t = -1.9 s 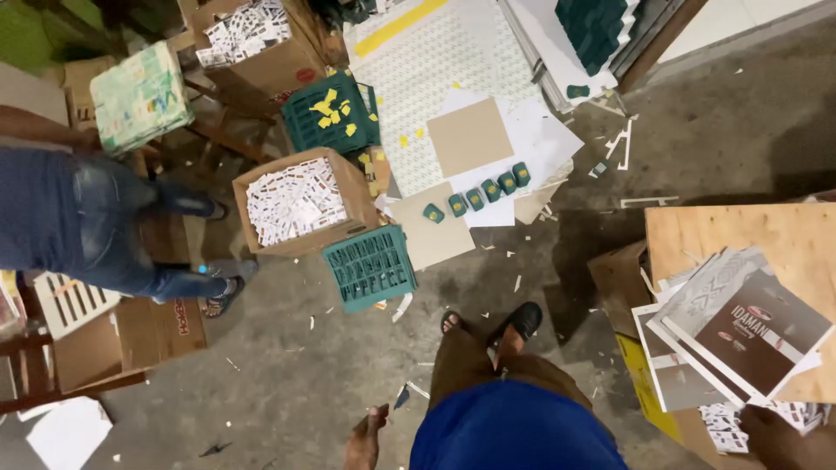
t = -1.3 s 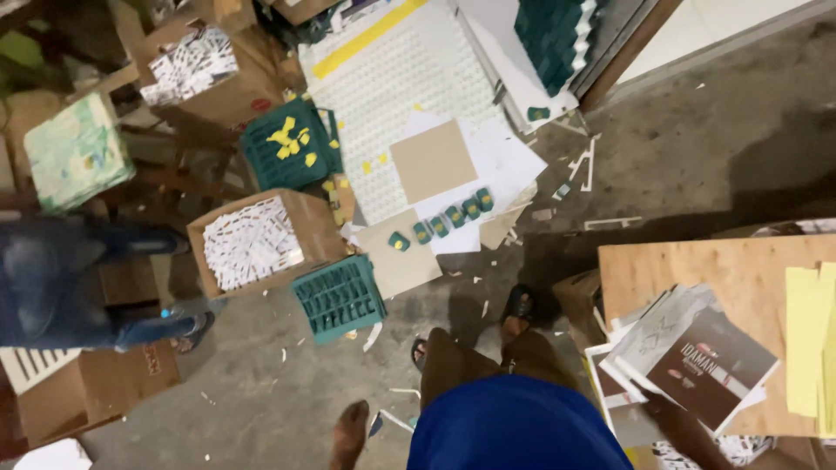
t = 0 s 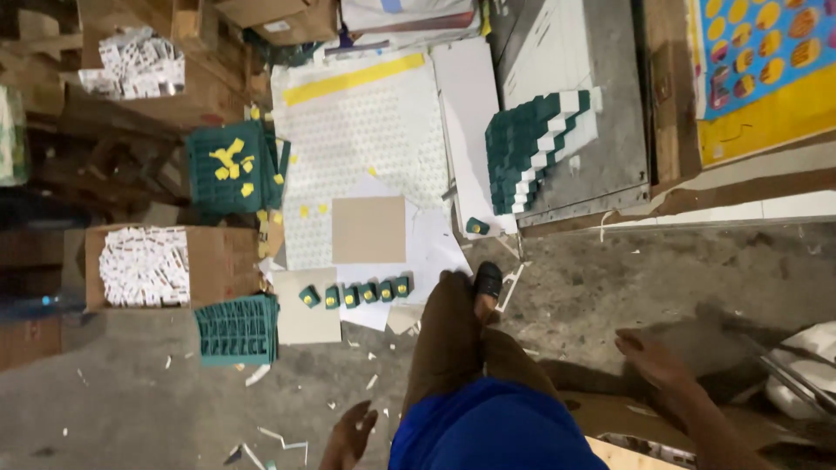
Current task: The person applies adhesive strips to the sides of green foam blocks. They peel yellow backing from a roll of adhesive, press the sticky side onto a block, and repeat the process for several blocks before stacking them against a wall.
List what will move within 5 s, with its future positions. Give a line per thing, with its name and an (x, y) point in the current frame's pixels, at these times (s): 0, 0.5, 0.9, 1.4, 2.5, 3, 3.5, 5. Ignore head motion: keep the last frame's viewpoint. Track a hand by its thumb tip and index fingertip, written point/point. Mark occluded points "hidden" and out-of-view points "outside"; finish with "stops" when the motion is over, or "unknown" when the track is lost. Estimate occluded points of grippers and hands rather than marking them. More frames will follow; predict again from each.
left hand: (375, 412)/(367, 400) (415, 316)/(406, 313) (425, 194)/(423, 199) (395, 105)/(396, 113) unknown
right hand: (614, 336)/(616, 331) (607, 260)/(604, 260) (579, 161)/(577, 166) (524, 90)/(525, 92) unknown

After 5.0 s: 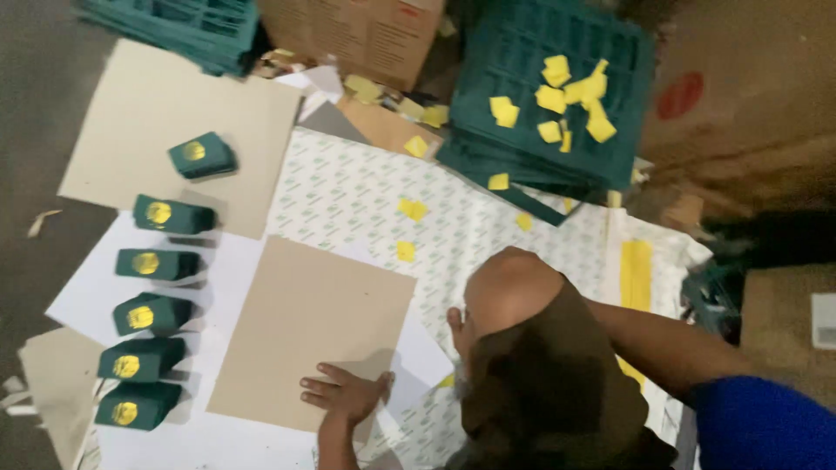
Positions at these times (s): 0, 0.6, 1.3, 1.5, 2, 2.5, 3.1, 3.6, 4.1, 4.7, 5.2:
yellow paper strip with white back: (636, 294) hidden hidden hidden (341, 155) outside outside outside outside outside outside
left hand: (388, 374)/(318, 370) (387, 333)/(353, 312) (378, 318)/(350, 298) (380, 317)/(355, 299) (376, 294)/(400, 314) (18, 469)/(49, 365) (94, 411)/(159, 336) outside outside outside outside
right hand: (518, 257)/(514, 250) (526, 292)/(537, 277) (433, 314)/(444, 312) (436, 317)/(441, 310) (365, 160)/(361, 149) (271, 330)/(272, 312) (242, 358)/(236, 333) (259, 376)/(286, 363) (260, 385)/(284, 369) (263, 380)/(284, 367) (240, 301)/(245, 295)

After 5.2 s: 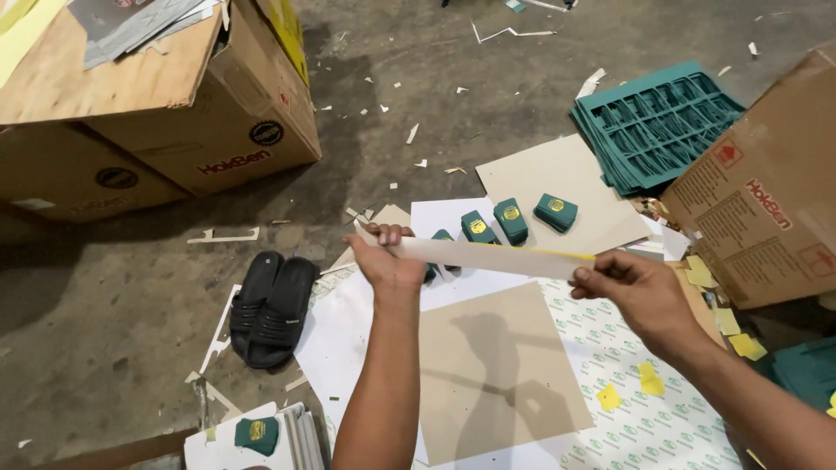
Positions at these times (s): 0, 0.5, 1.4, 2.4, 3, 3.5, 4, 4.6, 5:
yellow paper strip with white back: (481, 256) (544, 278) (557, 342) (555, 317) (538, 290) (519, 277) (576, 328) (570, 302) (518, 359)
left hand: (340, 236)/(373, 235) (408, 224)/(397, 220) (546, 267)/(551, 265) (558, 311)/(549, 313) (450, 280)/(442, 281) (426, 246)/(421, 241) (581, 316)/(567, 314) (575, 297)/(576, 301) (522, 267)/(530, 279)
right hand: (582, 279)/(579, 281) (604, 269)/(606, 261) (556, 315)/(545, 290) (571, 325)/(568, 318) (639, 294)/(639, 283) (628, 300)/(634, 292) (588, 327)/(584, 321) (586, 296)/(582, 293) (621, 262)/(614, 265)

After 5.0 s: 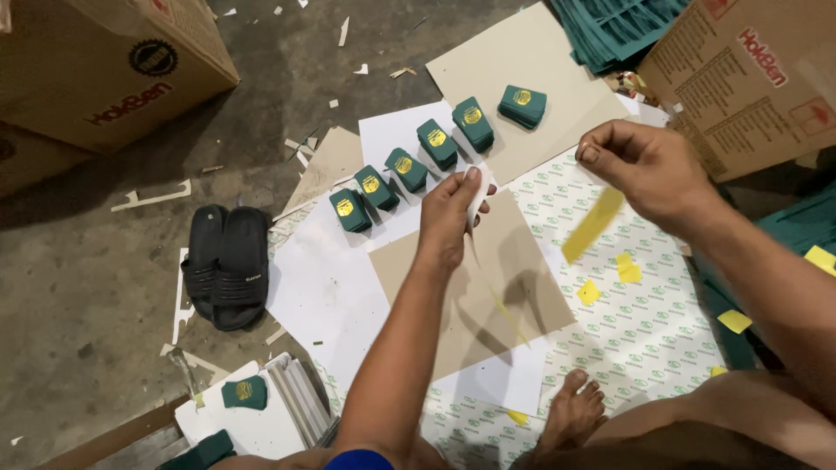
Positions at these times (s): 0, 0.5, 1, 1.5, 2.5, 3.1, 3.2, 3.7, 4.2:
yellow paper strip with white back: (486, 268) (490, 236) (498, 260) (424, 362) (478, 280) stops
yellow paper strip with white back: (594, 219) (673, 127) (606, 205) (608, 222) (593, 219) (590, 211) stops
stack of green tags with gold logo: (350, 210) (350, 210) (350, 210) (350, 210) (350, 210) (350, 210) (350, 210) (350, 210) (201, 186)
left hand: (475, 171)/(487, 183) (478, 196)/(474, 198) (516, 346)/(524, 337) (496, 348)/(485, 315) (482, 353)/(507, 340) (374, 191)/(372, 174) (294, 159)/(291, 154) (305, 209)/(326, 224) (302, 208)/(324, 228)
right hand: (584, 148)/(577, 153) (689, 106)/(695, 105) (602, 187)/(606, 185) (561, 234)/(571, 223) (550, 235)/(552, 220) (528, 222)/(526, 213) (510, 223)/(506, 213) (353, 241)/(366, 223) (334, 225)/(346, 220)

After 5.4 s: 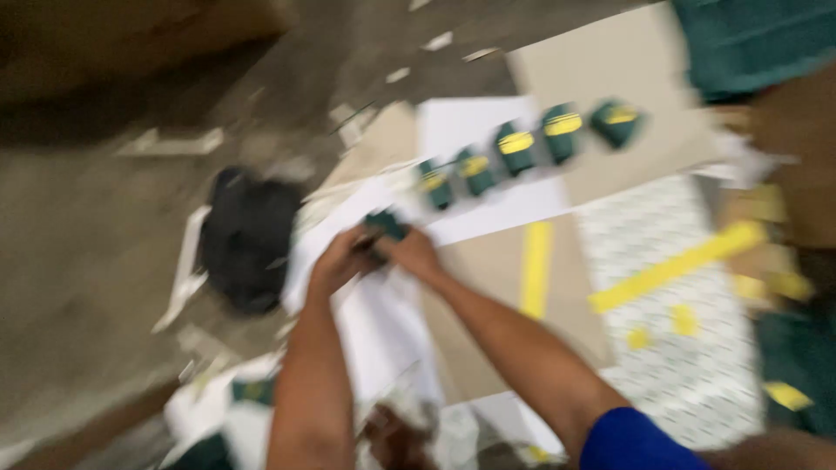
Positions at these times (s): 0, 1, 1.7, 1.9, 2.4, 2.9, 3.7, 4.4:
stack of green tags with gold logo: (381, 230) (524, 282) (522, 268) (517, 270) (509, 287) (519, 279) (545, 277) (534, 279)
left hand: (364, 228)/(377, 236) (500, 285)/(501, 238) (523, 283)/(504, 235) (522, 275)/(504, 236) (518, 287)/(510, 239) (510, 284)/(498, 237) (529, 289)/(522, 239) (519, 290)/(513, 246)
right hand: (379, 244)/(392, 244) (506, 285)/(508, 242) (518, 284)/(503, 237) (515, 277)/(497, 233) (516, 306)/(498, 247) (523, 297)/(511, 244) (526, 296)/(534, 243) (530, 287)/(526, 252)

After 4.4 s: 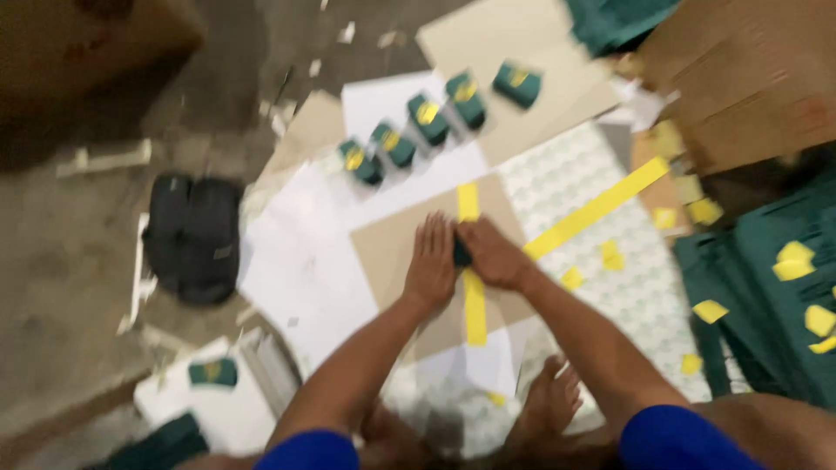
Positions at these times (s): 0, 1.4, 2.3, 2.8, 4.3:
yellow paper strip with white back: (473, 277) (473, 277) (473, 277) (473, 277) (444, 271)
stack of green tags with gold logo: (461, 247) (456, 255) (463, 267) (465, 263) (456, 264)
left hand: (460, 262)/(446, 221) (451, 276)/(438, 231) (464, 274)/(442, 263) (465, 269)/(444, 268) (452, 268)/(446, 250)
right hand: (470, 258)/(460, 226) (474, 282)/(452, 231) (478, 266)/(480, 256) (477, 260)/(479, 264) (465, 348)/(437, 348)

